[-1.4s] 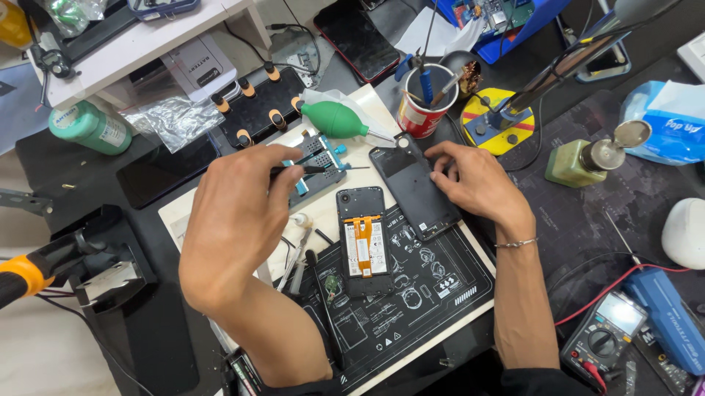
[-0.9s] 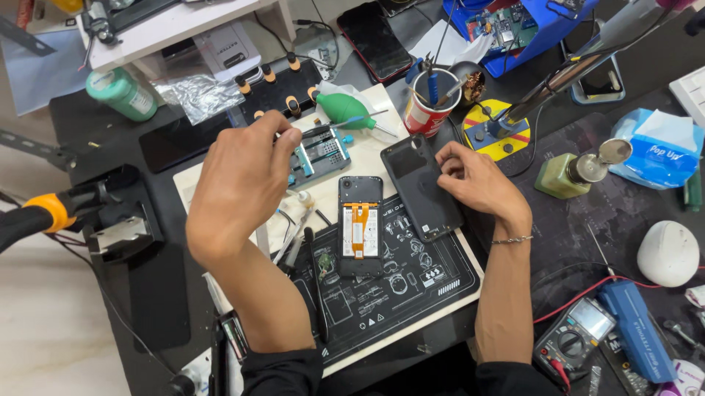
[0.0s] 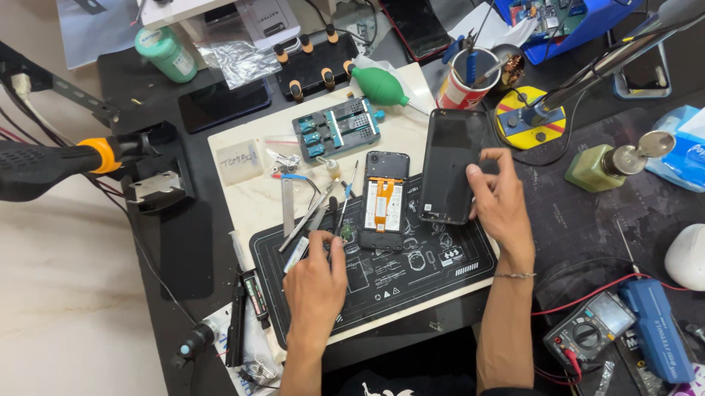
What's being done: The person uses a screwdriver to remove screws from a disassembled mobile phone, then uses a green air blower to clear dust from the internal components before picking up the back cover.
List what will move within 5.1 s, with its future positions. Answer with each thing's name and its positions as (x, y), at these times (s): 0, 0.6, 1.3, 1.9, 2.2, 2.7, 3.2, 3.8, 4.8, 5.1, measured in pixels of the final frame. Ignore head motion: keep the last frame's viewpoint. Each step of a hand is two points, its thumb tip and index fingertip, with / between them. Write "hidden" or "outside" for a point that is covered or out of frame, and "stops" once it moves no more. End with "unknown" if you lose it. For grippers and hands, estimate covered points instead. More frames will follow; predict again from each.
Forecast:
black phone back cover: (452, 166) (440, 170) (438, 174) (428, 175) (431, 172) (422, 167) (432, 172) (447, 176) (447, 178) (443, 180)
left hand: (338, 239)/(331, 239) (363, 240)/(350, 253) (358, 229)/(345, 240) (415, 202)/(415, 213) (415, 200)/(412, 211) (407, 195)/(401, 201) (411, 196)/(406, 197) (424, 199)/(417, 208) (423, 201)/(419, 201) (421, 201)/(417, 194)
right hand: (468, 166)/(477, 157) (444, 187)/(462, 159) (447, 184)/(460, 157) (443, 186)/(450, 153) (445, 186)/(454, 154) (456, 185)/(451, 169) (446, 209)/(439, 211) (459, 213)/(451, 193) (462, 207)/(450, 186) (453, 209)/(450, 214)

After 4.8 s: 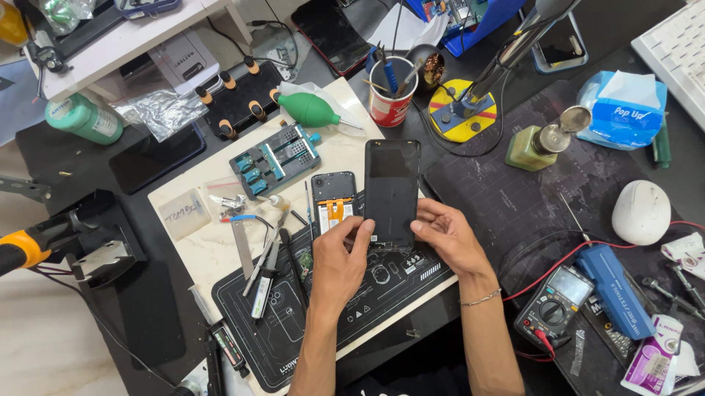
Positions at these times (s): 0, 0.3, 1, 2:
left hand: (371, 222)/(368, 222) (368, 223)/(366, 215) (365, 230)/(362, 234) (373, 240)/(363, 247)
right hand: (409, 222)/(397, 201) (404, 223)/(402, 228) (402, 215)/(394, 205) (405, 197)/(401, 201)

